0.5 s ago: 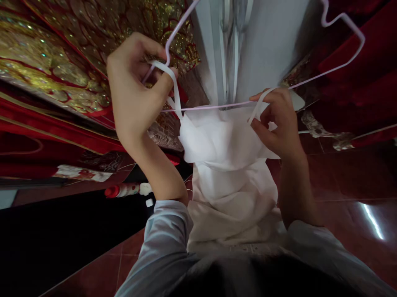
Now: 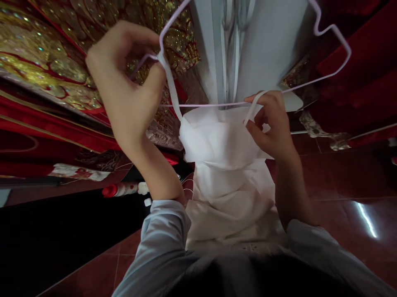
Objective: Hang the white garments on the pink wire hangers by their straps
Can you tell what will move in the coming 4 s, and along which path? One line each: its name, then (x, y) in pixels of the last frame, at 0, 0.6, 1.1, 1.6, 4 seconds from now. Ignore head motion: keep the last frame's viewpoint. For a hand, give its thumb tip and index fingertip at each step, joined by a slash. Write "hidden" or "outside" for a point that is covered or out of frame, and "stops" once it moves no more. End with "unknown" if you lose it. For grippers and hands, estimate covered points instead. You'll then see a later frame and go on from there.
white strappy garment: (228, 169) (232, 164) (239, 166) stops
left hand: (154, 76)/(154, 49) (144, 101)/(161, 106) (154, 98)/(168, 107) (159, 100)/(174, 109) (183, 105)/(189, 111)
right hand: (246, 124)/(244, 104) (298, 102)/(308, 83) (310, 68)/(313, 38) (350, 32)/(347, 4) (305, 45)/(299, 41)

